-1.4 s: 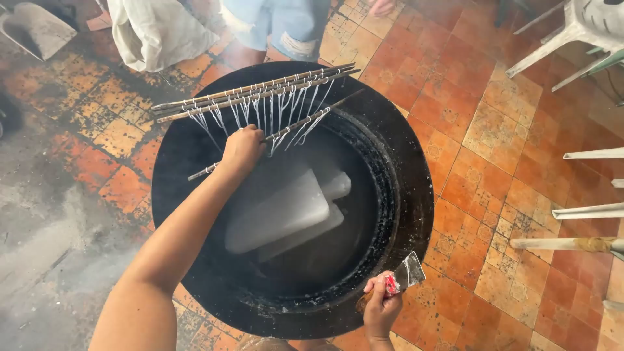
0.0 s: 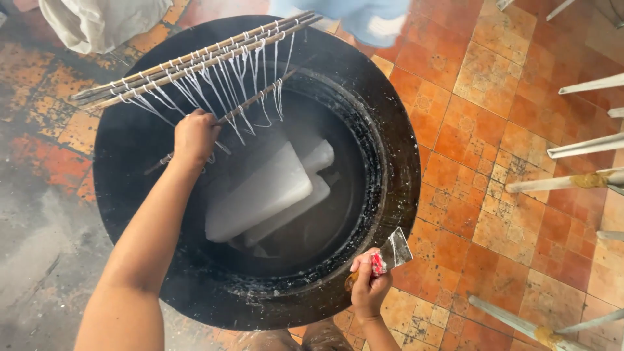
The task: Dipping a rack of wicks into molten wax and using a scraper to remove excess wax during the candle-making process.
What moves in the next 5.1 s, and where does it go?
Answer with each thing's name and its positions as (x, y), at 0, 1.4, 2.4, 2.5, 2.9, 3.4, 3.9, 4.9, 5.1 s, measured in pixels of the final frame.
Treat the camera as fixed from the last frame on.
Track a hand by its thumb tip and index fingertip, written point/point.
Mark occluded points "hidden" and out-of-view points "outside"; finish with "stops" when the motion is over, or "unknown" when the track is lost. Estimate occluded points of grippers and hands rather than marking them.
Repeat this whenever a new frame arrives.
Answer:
wooden stick with white wicks: (222, 120) (240, 114) (249, 115) (248, 117) (252, 116) (252, 116) (255, 133) (246, 133) (247, 134)
metal scraper with red handle: (380, 261) (382, 259) (383, 259) (384, 259) (383, 259) (384, 258) (384, 259) (316, 126) (305, 111)
left hand: (216, 128)/(211, 129) (224, 127)/(222, 127) (231, 124)/(228, 123) (232, 127)/(231, 127) (232, 131)/(230, 131) (231, 133)/(227, 133) (244, 142)/(240, 145) (238, 140)/(236, 138) (238, 140)/(236, 138)
right hand: (368, 257)/(355, 270) (369, 252)/(357, 264) (368, 252)/(358, 260) (369, 250)/(355, 263) (370, 248)/(357, 262) (370, 249)/(360, 257) (371, 248)/(356, 261) (311, 138)/(316, 138) (301, 119)/(305, 118)

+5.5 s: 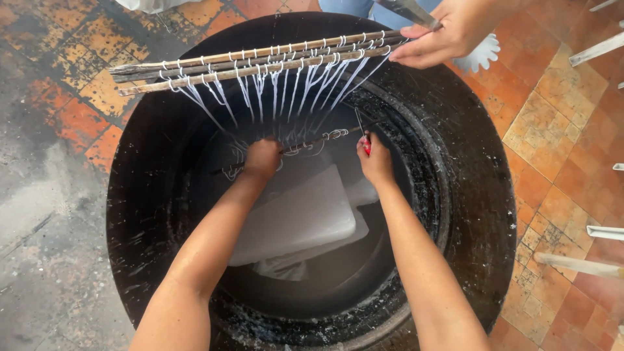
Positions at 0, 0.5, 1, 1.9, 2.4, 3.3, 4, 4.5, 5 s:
metal scraper with red handle: (364, 137) (365, 148) (372, 151) (376, 158) (370, 162) (368, 169) (370, 170) (370, 175) (431, 148)
left hand: (278, 156)/(279, 154) (280, 154)/(279, 152) (286, 155)/(283, 153) (283, 158)/(281, 156) (285, 159)/(284, 157) (280, 160)/(277, 158) (279, 154)/(275, 154) (278, 160)/(275, 160) (262, 160)/(268, 152)
right hand: (360, 145)/(365, 135) (361, 155)/(365, 152) (365, 158)/(371, 158) (370, 166)/(376, 165) (366, 168)/(371, 167) (361, 176)/(367, 175) (363, 176)/(369, 175) (364, 183)/(372, 182) (421, 159)/(422, 146)

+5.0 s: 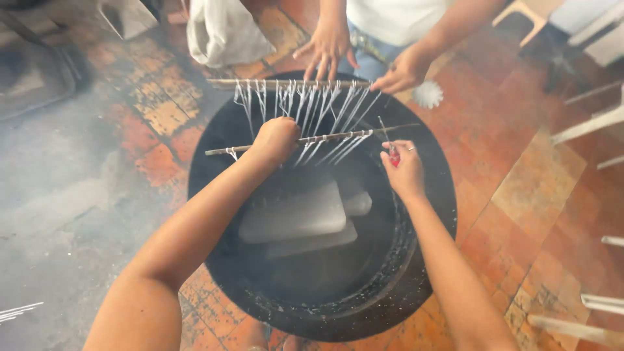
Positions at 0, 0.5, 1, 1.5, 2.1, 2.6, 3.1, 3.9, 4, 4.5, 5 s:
wooden stick with white wicks: (312, 139) (336, 187) (360, 252) (367, 256) (361, 271) (358, 266) (367, 263) (370, 253) (366, 251) (372, 249) (374, 236)
metal scraper with red handle: (390, 147) (462, 184) (488, 248) (489, 255) (499, 250) (453, 261) (408, 256) (431, 243) (431, 243) (435, 237) (440, 237)
left hand: (289, 143)/(294, 139) (311, 190)/(313, 185) (348, 264)/(354, 256) (357, 268)/(363, 261) (343, 276)/(346, 268) (338, 269)/(340, 263) (347, 267)/(349, 261) (358, 268)/(359, 245) (375, 271)/(375, 245) (335, 258)/(339, 246) (349, 265)/(357, 238)
right hand: (384, 154)/(385, 146) (447, 194)/(449, 188) (473, 260)/(476, 257) (476, 270)/(487, 262) (499, 269)/(502, 254) (447, 277)/(445, 260) (403, 269)/(406, 254) (433, 261)/(434, 241) (434, 261)/(436, 240) (435, 255)/(436, 234) (440, 255)/(442, 233)

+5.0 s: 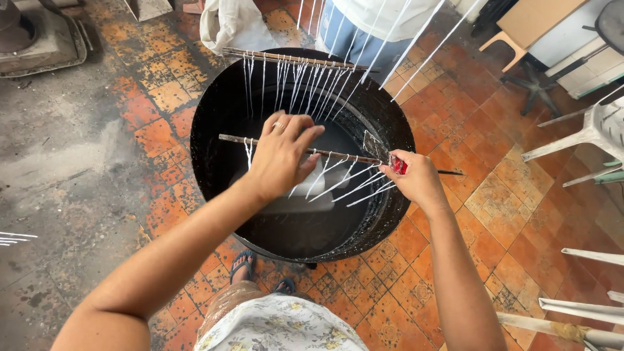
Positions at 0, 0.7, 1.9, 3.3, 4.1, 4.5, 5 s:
left hand: (315, 156)/(322, 130) (315, 162)/(317, 163) (308, 161)/(300, 172) (287, 149)/(289, 140) (296, 158)/(303, 149) (280, 155)/(286, 147) (258, 151)/(261, 140)

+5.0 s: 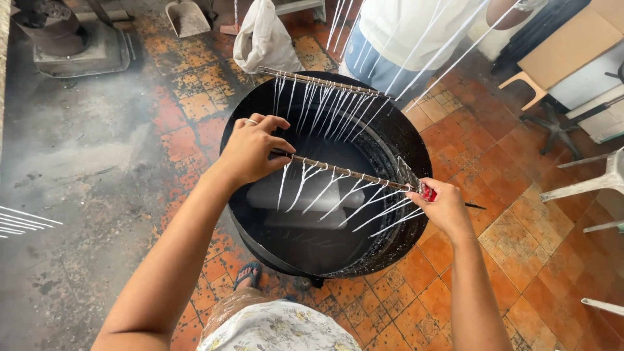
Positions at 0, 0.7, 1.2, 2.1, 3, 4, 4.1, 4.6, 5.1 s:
wooden stick with white wicks: (367, 177) (369, 173) (369, 174) (373, 137) (353, 128) (370, 119) (372, 123) (386, 128) (395, 116)
metal scraper with red handle: (417, 184) (418, 180) (467, 181) (395, 205) (407, 172) (368, 206) (390, 183) (366, 195) (354, 216)
left hand: (286, 162)/(290, 153) (281, 152)/(286, 152) (273, 157)/(279, 155) (256, 135)/(262, 129) (246, 134)/(249, 134) (262, 127)/(266, 125) (268, 131)/(270, 131) (279, 136)/(280, 136) (279, 130)/(281, 129)
right hand: (413, 198)/(418, 186) (413, 192)/(419, 180) (452, 187)/(459, 181) (393, 213)/(395, 219) (404, 180)/(404, 188) (370, 212)/(373, 224) (392, 193)/(387, 201) (366, 201)/(367, 206) (356, 226)/(358, 233)

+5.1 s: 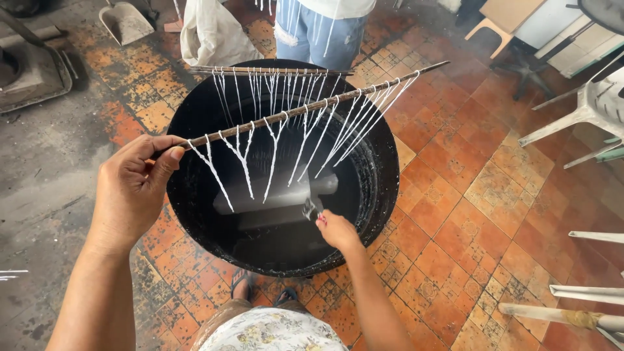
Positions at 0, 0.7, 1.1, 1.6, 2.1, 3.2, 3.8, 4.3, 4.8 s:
wooden stick with white wicks: (314, 105) (323, 118) (323, 111) (322, 112) (325, 107) (326, 102) (336, 116) (348, 105) (341, 111)
metal scraper with red handle: (317, 210) (308, 184) (309, 222) (346, 171) (321, 199) (292, 208) (301, 179) (281, 204) (305, 189)
left hand: (179, 149)/(184, 146) (198, 155)/(203, 153) (189, 151)/(195, 149) (192, 156)/(199, 152) (201, 150)/(206, 147) (201, 149)/(207, 146) (222, 161)/(228, 161) (225, 151)/(233, 151) (227, 156)/(232, 155)
right hand: (320, 220)/(324, 227) (308, 194)/(312, 196) (312, 227)/(316, 227) (344, 180)/(346, 187) (324, 210)/(330, 217) (295, 214)/(299, 215) (299, 191)/(304, 183) (285, 214)/(290, 215) (304, 202)/(307, 197)

